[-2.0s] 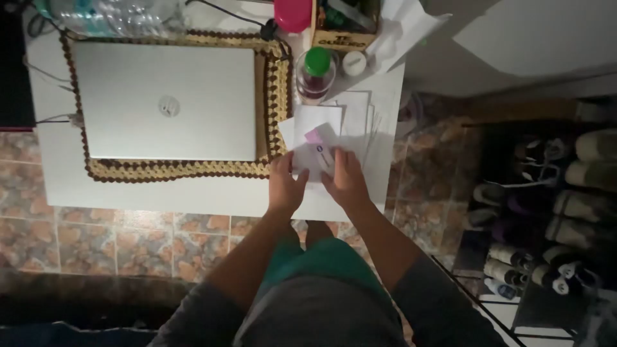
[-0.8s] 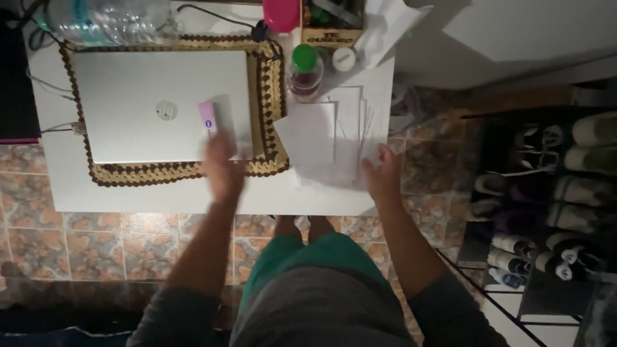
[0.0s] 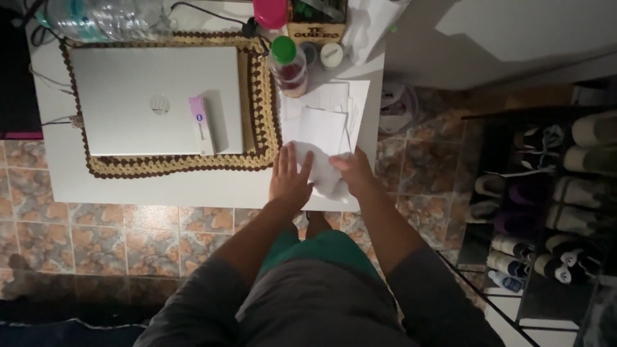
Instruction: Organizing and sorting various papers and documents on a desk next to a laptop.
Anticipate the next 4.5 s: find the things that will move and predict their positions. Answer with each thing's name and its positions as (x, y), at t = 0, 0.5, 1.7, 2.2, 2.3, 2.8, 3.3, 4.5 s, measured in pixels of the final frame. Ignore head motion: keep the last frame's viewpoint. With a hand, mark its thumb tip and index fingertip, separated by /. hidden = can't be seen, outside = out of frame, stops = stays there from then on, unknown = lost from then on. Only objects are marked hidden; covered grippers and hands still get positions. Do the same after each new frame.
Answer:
stack of white papers: (321, 145) (344, 165) (306, 139) (310, 157) (312, 157) (239, 141) (189, 126) (94, 134)
left hand: (314, 184)/(311, 151) (322, 163)/(284, 130) (275, 170)/(271, 155) (281, 177)/(261, 160) (283, 180)/(265, 162) (216, 187)/(207, 178) (147, 166)/(150, 158) (97, 172)/(96, 161)
right hand: (331, 158)/(334, 145) (357, 188)/(359, 178) (327, 163)/(339, 142) (326, 170)/(334, 149) (328, 172)/(333, 153) (274, 175)/(277, 163) (210, 159)/(210, 148) (166, 182)/(166, 155)

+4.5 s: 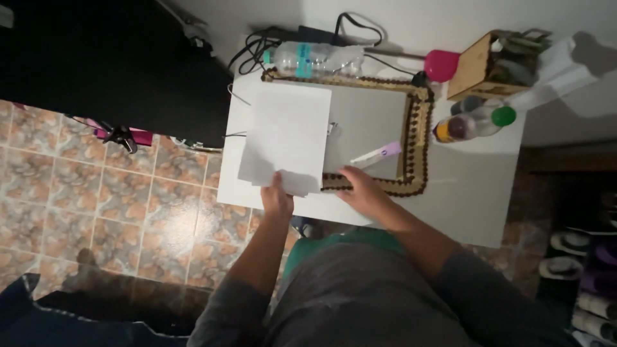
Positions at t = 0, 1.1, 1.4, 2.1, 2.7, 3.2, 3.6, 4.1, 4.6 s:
pink and white small box: (376, 155) (361, 138) stops
large handwritten sheet: (286, 137) (288, 131) (283, 129) (341, 156) (355, 156) (411, 137) (502, 188) (509, 210) (488, 202)
left hand: (277, 173)/(271, 163) (253, 168)/(256, 176) (250, 159)/(247, 159) (322, 184)/(304, 177) (314, 178)/(314, 175) (358, 166)/(352, 159) (503, 179)/(503, 169) (520, 214)/(510, 198) (482, 213)/(469, 184)
right hand: (337, 193)/(341, 169) (355, 168)/(360, 143) (329, 173)/(334, 157) (377, 163)/(376, 157) (385, 176)/(395, 167) (447, 188)/(454, 181) (530, 221)/(547, 205) (547, 230)/(553, 221) (536, 224)/(540, 214)

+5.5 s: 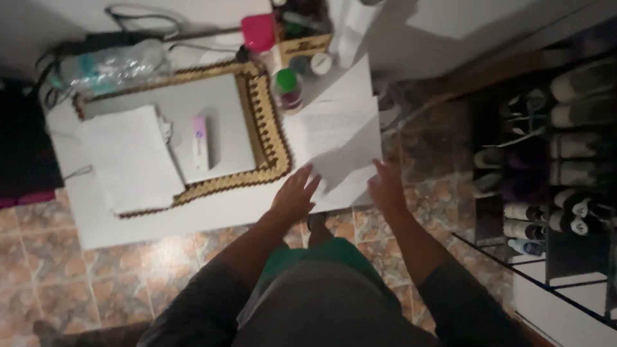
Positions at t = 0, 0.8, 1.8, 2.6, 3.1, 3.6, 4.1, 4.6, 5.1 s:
large handwritten sheet: (337, 152) (337, 152) (337, 152) (337, 152) (337, 152) (337, 152) (349, 198) (342, 202) (342, 202)
densely printed sheet: (129, 160) (138, 165) (113, 170) (235, 158) (305, 189) (358, 142) (349, 148) (344, 155) (344, 153)
left hand: (313, 206)/(317, 176) (113, 209)/(89, 209) (82, 218)/(87, 213) (143, 183)/(150, 184) (258, 175)/(253, 167) (311, 198)/(314, 183) (321, 223)/(319, 197) (313, 180)/(311, 151) (313, 178)/(310, 151)
right hand: (369, 182)/(375, 160) (160, 217)/(153, 197) (117, 200)/(125, 181) (240, 192)/(238, 165) (346, 197)/(348, 186) (392, 159)/(392, 151) (379, 164)/(381, 152) (377, 167)/(377, 162) (377, 163)/(381, 158)

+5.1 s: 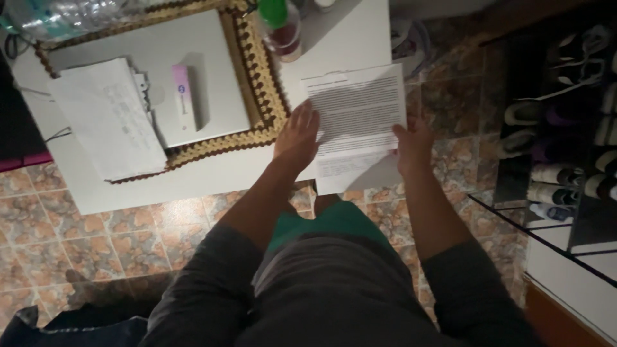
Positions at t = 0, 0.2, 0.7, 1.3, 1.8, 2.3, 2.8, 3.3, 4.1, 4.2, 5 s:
printed half sheet with spaced paragraphs: (108, 120) (108, 120) (108, 120) (108, 120) (108, 120) (108, 120) (108, 120) (108, 120) (119, 128) (108, 131) (216, 90)
left hand: (318, 144)/(315, 112) (311, 142)/(312, 111) (316, 144)/(313, 111) (319, 146)/(312, 111) (317, 145)/(313, 112) (310, 138)/(312, 112) (267, 150)/(259, 125) (147, 185)/(118, 161) (126, 183)/(128, 175) (110, 185)/(112, 181) (120, 194)/(92, 167)
right hand: (393, 125)/(398, 119) (393, 128)/(404, 112) (396, 126)/(397, 104) (393, 126)/(399, 102) (395, 125)/(400, 102) (376, 125)/(370, 119) (351, 129)/(350, 111) (234, 192)/(234, 182) (195, 188)/(200, 180) (190, 188)/(195, 178) (232, 149)/(241, 124)

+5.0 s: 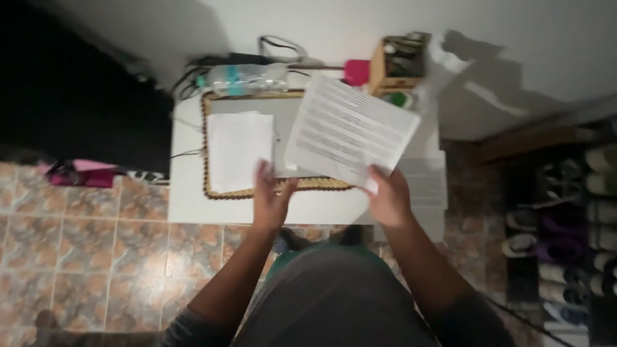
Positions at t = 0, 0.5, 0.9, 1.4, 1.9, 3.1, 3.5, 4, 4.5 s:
printed half sheet with spaced paragraphs: (351, 132) (400, 170) (415, 203) (436, 182) (426, 170) (425, 172) stops
left hand: (294, 180)/(267, 160) (372, 165)/(371, 164) (410, 172)/(416, 168) (382, 186)/(390, 176) (391, 180)/(398, 164) stops
right hand: (372, 168)/(375, 155) (437, 201)/(443, 191) (458, 208)/(453, 202) (473, 191)/(472, 187) (459, 186)/(454, 181) (445, 201)/(445, 182) (442, 196)/(444, 184) (461, 197)/(480, 181) (467, 209)/(467, 198)

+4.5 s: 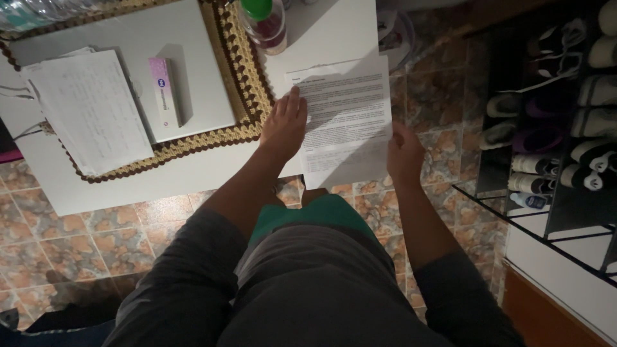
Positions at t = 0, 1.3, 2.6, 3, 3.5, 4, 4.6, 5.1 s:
small handwritten sheet: (92, 112) (92, 112) (92, 112) (92, 112) (100, 118) (95, 128) (94, 173) (204, 120)
left hand: (298, 121)/(301, 98) (299, 122)/(302, 98) (238, 129)/(236, 107) (128, 185)/(99, 170) (126, 164)/(107, 144) (114, 176)/(104, 159) (43, 199)/(39, 191) (111, 154)/(133, 149)
right hand: (394, 139)/(395, 124) (382, 140)/(393, 122) (324, 136)/(325, 120) (209, 187)/(207, 173) (172, 183)/(173, 170) (176, 182)/(177, 170) (112, 172)/(99, 165) (251, 133)/(252, 119)

